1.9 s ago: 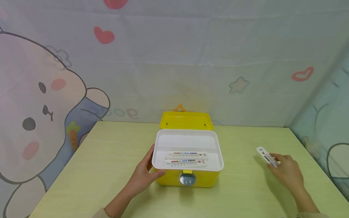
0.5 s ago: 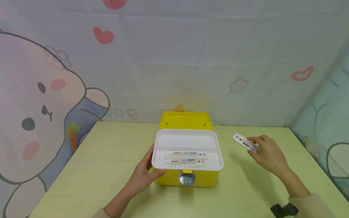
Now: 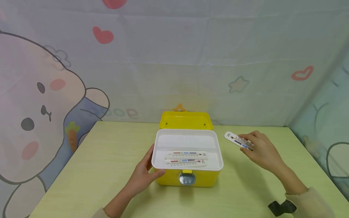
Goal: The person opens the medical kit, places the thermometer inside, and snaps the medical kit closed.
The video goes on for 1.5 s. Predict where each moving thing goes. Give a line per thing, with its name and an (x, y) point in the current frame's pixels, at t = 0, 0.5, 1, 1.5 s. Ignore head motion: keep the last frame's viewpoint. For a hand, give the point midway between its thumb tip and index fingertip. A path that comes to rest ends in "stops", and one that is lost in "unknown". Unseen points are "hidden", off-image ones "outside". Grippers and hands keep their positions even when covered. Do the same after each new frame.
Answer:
white cased thermometer: (239, 141) (233, 141) (223, 143) hidden
right hand: (234, 141) (228, 141) (219, 144) unknown

